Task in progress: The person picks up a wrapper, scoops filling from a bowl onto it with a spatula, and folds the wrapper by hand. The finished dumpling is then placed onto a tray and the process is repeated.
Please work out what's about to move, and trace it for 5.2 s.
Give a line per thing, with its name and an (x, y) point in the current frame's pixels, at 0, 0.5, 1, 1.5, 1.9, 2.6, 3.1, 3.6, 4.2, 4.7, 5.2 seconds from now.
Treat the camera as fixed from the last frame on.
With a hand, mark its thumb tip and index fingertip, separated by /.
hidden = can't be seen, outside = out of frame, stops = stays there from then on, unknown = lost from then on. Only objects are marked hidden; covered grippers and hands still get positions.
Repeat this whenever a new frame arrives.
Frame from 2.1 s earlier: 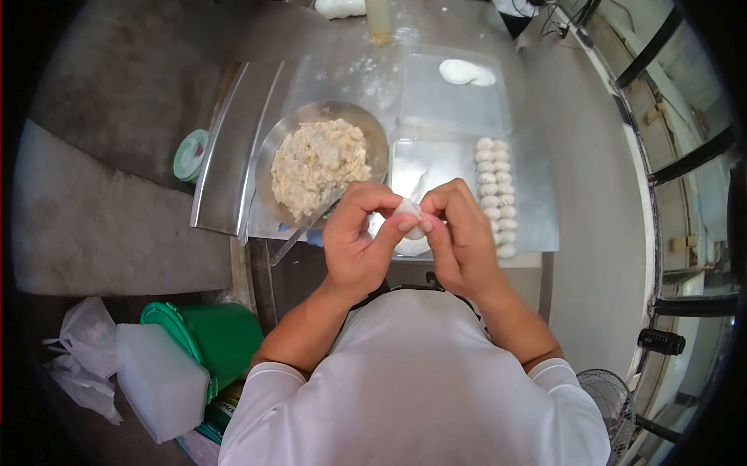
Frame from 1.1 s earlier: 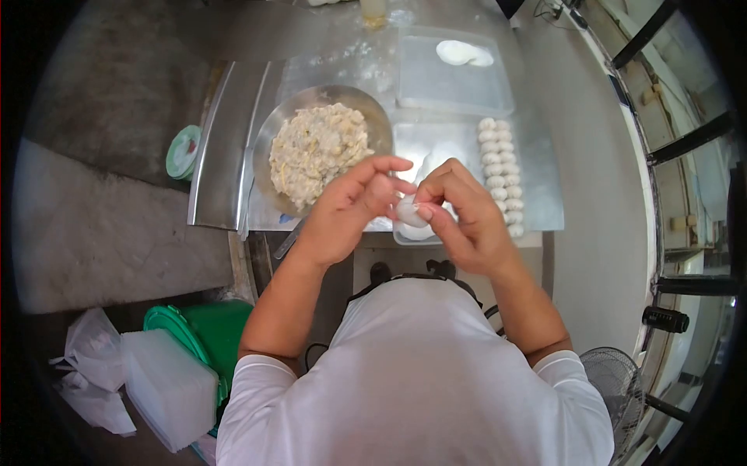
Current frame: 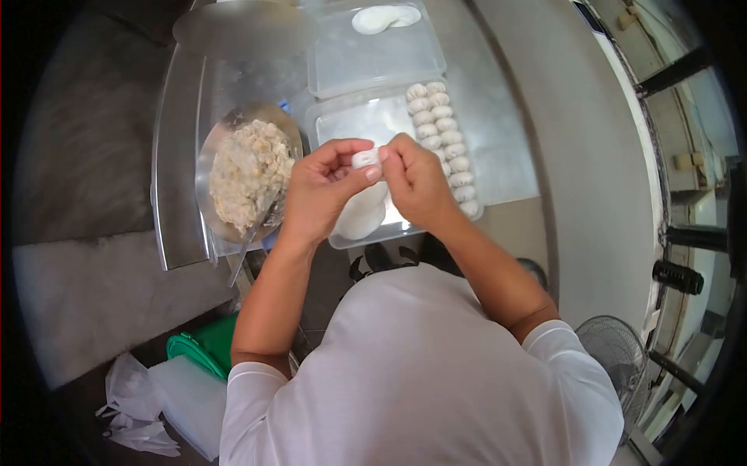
white pleated dumpling: (366, 162) (380, 105) (400, 94) stops
round white dumpling wrapper: hidden hidden hidden (375, 145) (375, 145) (376, 143) (376, 154) (362, 158) (364, 160) (374, 156) (362, 160)
left hand: (375, 166)/(371, 144) (388, 105)/(377, 93) (397, 98)/(399, 80) (514, 273)/(490, 250) (370, 377)/(312, 345) (327, 223)/(316, 227) (351, 179)/(345, 158) (353, 181)/(352, 159) (355, 182)/(354, 159) (346, 185)/(349, 157) (347, 156)/(351, 158)
right hand: (382, 150)/(388, 162) (456, 111)/(450, 122) (464, 137)/(462, 141) (384, 143)/(391, 138) (373, 142)/(381, 136) (371, 145)/(356, 132) (370, 152)/(364, 143) (358, 168)/(360, 161) (362, 170)/(359, 161) (366, 141)/(375, 144) (360, 167)/(351, 153)

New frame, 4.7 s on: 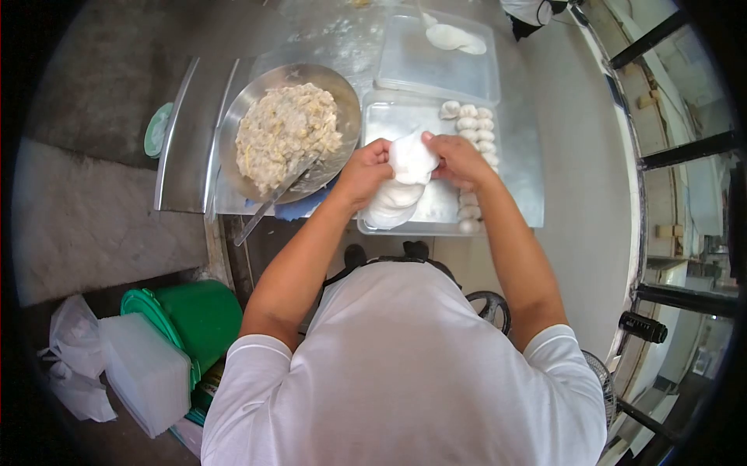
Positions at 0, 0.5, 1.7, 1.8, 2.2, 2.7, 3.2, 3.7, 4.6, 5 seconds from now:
round white dumpling wrapper: (412, 157) (402, 156) (405, 156) (404, 156) (407, 156) (368, 156) (380, 170) (387, 170) (374, 167) (375, 161)
flat metal spatula: (273, 202) (273, 202) (273, 202) (273, 202) (273, 202) (276, 197) (279, 192) (294, 180) (278, 184) (318, 193)
left hand: (394, 173)/(404, 148) (406, 146)/(405, 150) (398, 154)/(401, 145) (396, 150)/(399, 144) (396, 142)/(396, 143) (367, 128)/(368, 136) (264, 225)/(264, 201) (273, 191)/(285, 166) (263, 193)/(277, 176) (299, 218)/(307, 197)
right hand: (422, 139)/(424, 145) (414, 160)/(408, 145) (424, 150)/(423, 147) (424, 147)/(423, 143) (428, 143)/(424, 141) (430, 113)/(378, 126) (380, 140)/(358, 151) (396, 145)/(374, 150) (376, 139)/(354, 144) (376, 133)/(357, 137)

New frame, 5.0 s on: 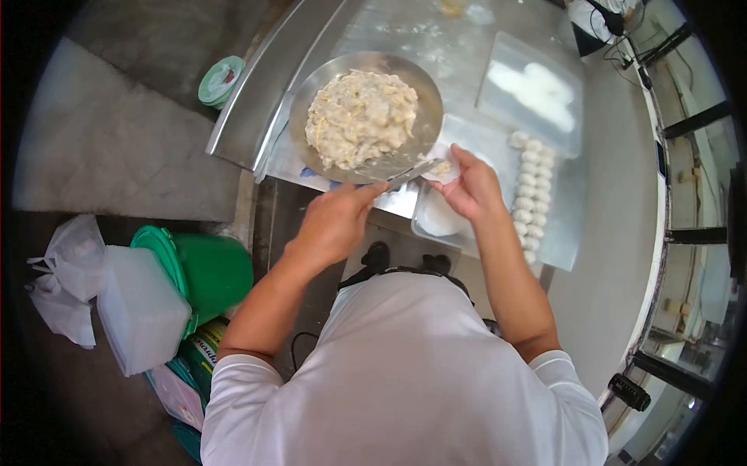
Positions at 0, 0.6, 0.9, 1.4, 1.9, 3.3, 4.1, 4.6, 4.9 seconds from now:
round white dumpling wrapper: (440, 168) (435, 173) (436, 175) (432, 176) (429, 180) (417, 178) (399, 197) (411, 207) (411, 210)
flat metal spatula: (390, 183) (355, 167) (351, 163) (349, 158) (343, 177) (332, 181) stops
left hand: (366, 202)/(380, 184) (337, 176)/(349, 161) (333, 176)/(345, 162) (332, 175)/(342, 160) (324, 187)/(337, 174) (402, 163)/(407, 161) (437, 216)/(429, 172) (441, 223)/(443, 187) (440, 232)/(439, 193)
right hand: (456, 143)/(435, 141) (455, 148)/(433, 147) (454, 151)/(434, 151) (448, 151)/(429, 150) (447, 155)/(427, 155) (438, 154)/(418, 152) (444, 220)/(459, 159) (466, 207)/(460, 189) (463, 211)/(462, 198)

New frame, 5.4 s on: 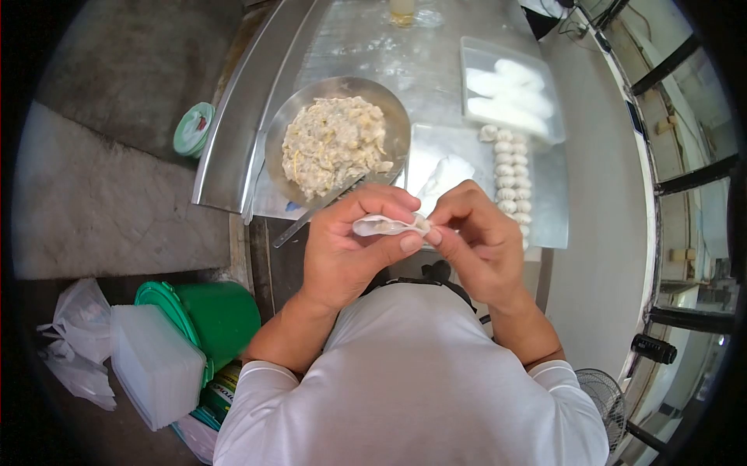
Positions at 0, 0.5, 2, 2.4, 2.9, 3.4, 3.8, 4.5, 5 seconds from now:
round white dumpling wrapper: (393, 226) (403, 231) (397, 217) (380, 208) (412, 213) (499, 231) (501, 199) (466, 188) (402, 164)
flat metal spatula: (315, 210) (315, 210) (315, 210) (315, 210) (315, 210) (315, 210) (315, 210) (315, 210) (327, 199)
left hand: (411, 238)/(405, 200) (418, 244)/(416, 212) (398, 222)/(396, 202) (373, 209)/(379, 196) (404, 208)/(403, 200) (490, 203)/(500, 202) (497, 191)/(495, 174) (457, 180)/(453, 171) (316, 207)/(312, 195)
right hand: (428, 233)/(426, 223) (432, 233)/(432, 224) (415, 221)/(417, 212) (394, 211)/(395, 206) (423, 211)/(424, 207) (517, 227)/(520, 222) (529, 197)/(524, 198) (483, 171)/(471, 173) (418, 149)/(413, 149)

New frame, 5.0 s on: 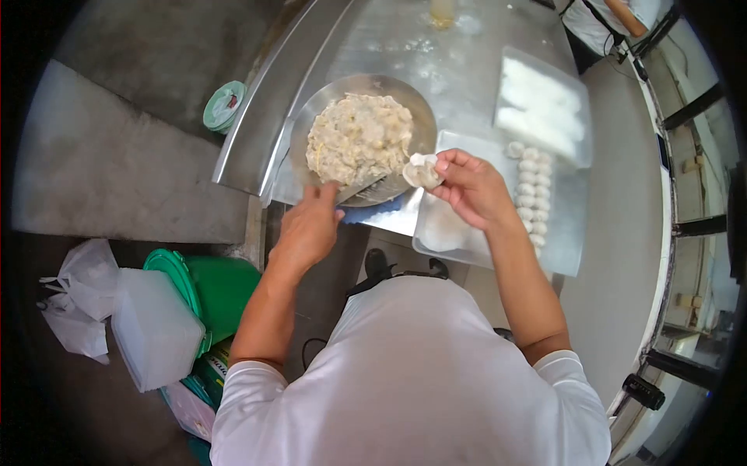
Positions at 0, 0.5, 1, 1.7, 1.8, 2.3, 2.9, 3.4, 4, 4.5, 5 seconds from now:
round white dumpling wrapper: (423, 171) (384, 156) (388, 148) (348, 150) (312, 148) (183, 76) hidden hidden hidden hidden hidden
round white dumpling wrapper: hidden hidden hidden hidden hidden hidden (468, 192) (468, 192) (470, 191) (488, 179) (481, 178)
flat metal spatula: (345, 195) (340, 170) (337, 180) (332, 186) (331, 187) stops
left hand: (333, 202)/(330, 189) (301, 190)/(315, 173) (298, 195)/(314, 180) (313, 152)/(316, 137) (306, 143)/(311, 135) (180, 92)/(178, 99) (229, 167)/(243, 140) (439, 246)/(439, 234) (436, 238)/(437, 225) (421, 228)/(426, 216) (472, 170)/(471, 155)
right hand: (441, 158)/(435, 157) (388, 137)/(390, 138) (395, 130)/(397, 130) (356, 133)/(358, 133) (320, 134)/(323, 132) (367, 127)/(367, 128) (474, 167)/(477, 164) (470, 197)/(469, 188) (470, 191)/(474, 189) (498, 158)/(495, 160) (497, 159)/(490, 149)

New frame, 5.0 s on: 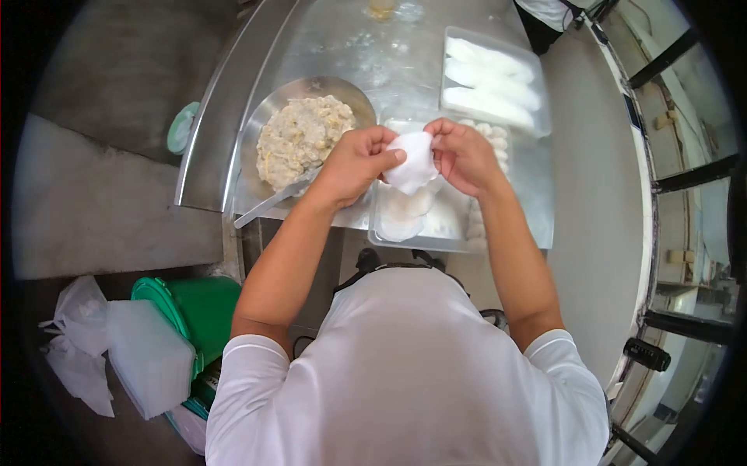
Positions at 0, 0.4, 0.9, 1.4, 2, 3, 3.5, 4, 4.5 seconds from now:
round white dumpling wrapper: (411, 161) (395, 165) (397, 176) (379, 181) (376, 176) (376, 180) (371, 178) (370, 181) (377, 182)
flat metal spatula: (277, 198) (277, 198) (294, 193) (305, 191) (311, 186) (317, 190) (313, 194) (307, 196) (330, 203)
left hand: (406, 154)/(406, 140) (384, 151)/(385, 142) (277, 212)/(289, 187) (287, 204)/(298, 186) (297, 193)/(305, 180) (295, 214)/(304, 196) (295, 207)/(301, 194) (286, 215)/(296, 199) (307, 225)/(315, 206)
right hand: (434, 139)/(425, 131) (419, 128)/(370, 135) (407, 149)/(392, 151) (395, 154)/(375, 157) (394, 145)/(372, 149) (398, 149)/(370, 154) (391, 149)/(371, 150) (390, 152)/(367, 155) (398, 153)/(375, 156)

